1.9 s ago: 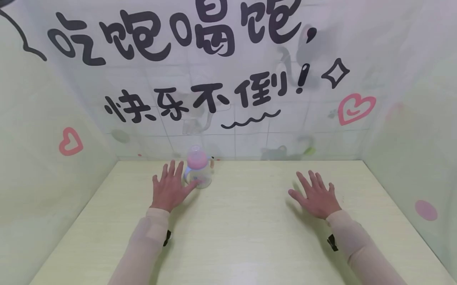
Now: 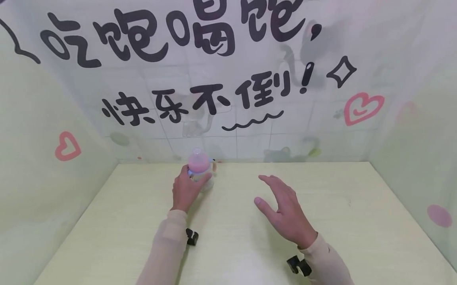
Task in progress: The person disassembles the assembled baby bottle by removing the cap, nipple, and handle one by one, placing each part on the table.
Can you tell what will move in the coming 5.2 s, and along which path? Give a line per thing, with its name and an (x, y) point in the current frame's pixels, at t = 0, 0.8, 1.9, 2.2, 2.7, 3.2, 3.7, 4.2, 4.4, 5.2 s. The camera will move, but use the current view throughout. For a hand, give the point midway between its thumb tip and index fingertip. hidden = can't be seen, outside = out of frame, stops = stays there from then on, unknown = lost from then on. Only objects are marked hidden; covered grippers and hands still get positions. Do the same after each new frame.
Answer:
clear baby bottle body: (201, 179) (214, 186) (249, 207) (250, 211) (251, 213) (252, 213) (251, 213) (250, 212) (249, 211) (246, 207)
clear dome bottle cap: (199, 157) (212, 164) (258, 179) (261, 182) (263, 183) (263, 183) (266, 183) (281, 176) (286, 174) (282, 187)
pink nipple collar with straw: (199, 165) (213, 171) (255, 188) (257, 191) (259, 192) (259, 193) (260, 194) (259, 192) (258, 190) (252, 185)
blue bottle handle ring: (200, 173) (213, 179) (251, 199) (252, 202) (255, 203) (255, 204) (255, 204) (255, 203) (254, 202) (250, 197)
left hand: (195, 170) (209, 175) (248, 198) (250, 201) (251, 203) (252, 203) (252, 204) (251, 201) (249, 200) (245, 197)
right hand: (251, 188) (249, 190) (254, 183) (256, 184) (257, 185) (256, 185) (261, 184) (276, 177) (281, 175) (276, 187)

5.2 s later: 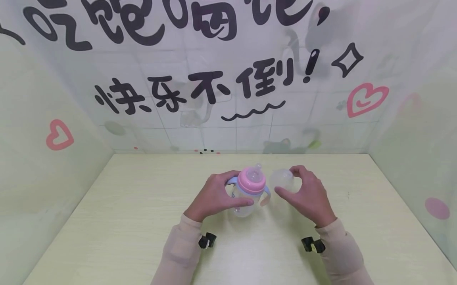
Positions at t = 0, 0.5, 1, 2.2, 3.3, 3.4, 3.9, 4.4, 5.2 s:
clear baby bottle body: (246, 200) (246, 200) (246, 200) (246, 201) (251, 199) (251, 199) (253, 200) (256, 209) (255, 207)
clear dome bottle cap: (283, 180) (280, 188) (279, 196) (277, 200) (279, 196) hidden hidden hidden hidden
pink nipple collar with straw: (252, 178) (253, 178) (252, 178) (253, 179) (262, 180) (263, 180) (266, 182) stops
blue bottle handle ring: (250, 191) (250, 191) (250, 191) (251, 191) (253, 189) (254, 189) (256, 192) (260, 198) (260, 197)
left hand: (245, 190) (245, 191) (245, 190) (245, 190) (252, 191) (252, 191) (255, 192) (258, 197) (258, 197)
right hand: (276, 180) (273, 188) (271, 196) (269, 195) (258, 180) (258, 180) (259, 182) (258, 184) (262, 179)

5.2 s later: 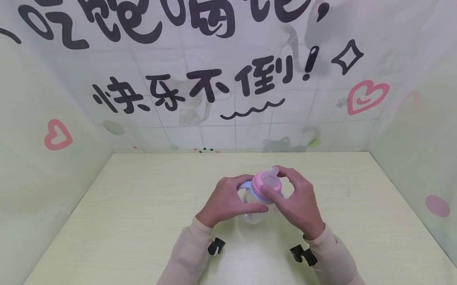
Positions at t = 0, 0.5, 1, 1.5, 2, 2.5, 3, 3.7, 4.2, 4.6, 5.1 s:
pink nipple collar with straw: (267, 183) (268, 182) (268, 182) (268, 184) (268, 186) (270, 190) (273, 193) (289, 182) (309, 176) (323, 172) (319, 171)
right hand: (261, 178) (260, 182) (259, 183) (258, 184) (259, 186) (258, 189) (261, 192) (279, 181) (303, 173) (318, 169) (312, 169)

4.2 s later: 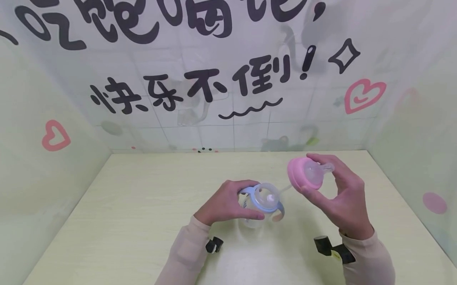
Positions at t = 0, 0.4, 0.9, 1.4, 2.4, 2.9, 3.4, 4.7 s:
clear baby bottle body: (257, 208) (256, 207) (252, 202) (249, 200) stops
pink nipple collar with straw: (306, 174) (319, 170) (315, 170) (306, 174) (302, 175) (304, 176) (305, 178) (300, 189)
blue bottle handle ring: (265, 199) (264, 198) (259, 193) (256, 190) stops
left hand: (258, 203) (257, 202) (251, 197) (249, 195) (248, 193) stops
right hand: (300, 171) (315, 168) (309, 168) (298, 174) (293, 175) (295, 176) (297, 179) (293, 187)

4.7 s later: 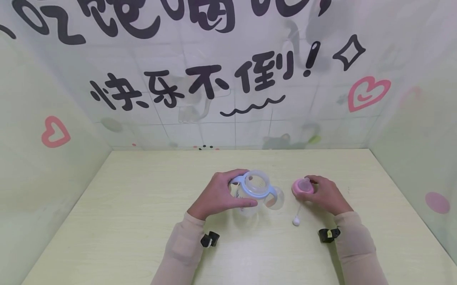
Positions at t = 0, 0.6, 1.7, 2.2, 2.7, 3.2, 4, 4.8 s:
blue bottle handle ring: (256, 186) (255, 186) (255, 183) (256, 183) (256, 182) (262, 177) (276, 160) (277, 164)
right hand: (295, 186) (295, 185) (274, 177) (265, 189) (265, 188) (273, 182) (285, 170) (281, 173)

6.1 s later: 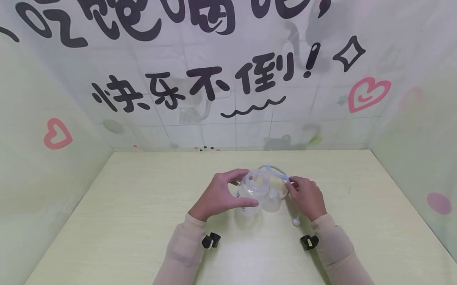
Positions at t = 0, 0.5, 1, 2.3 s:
right hand: (280, 182) (280, 185) (278, 176) (250, 189)

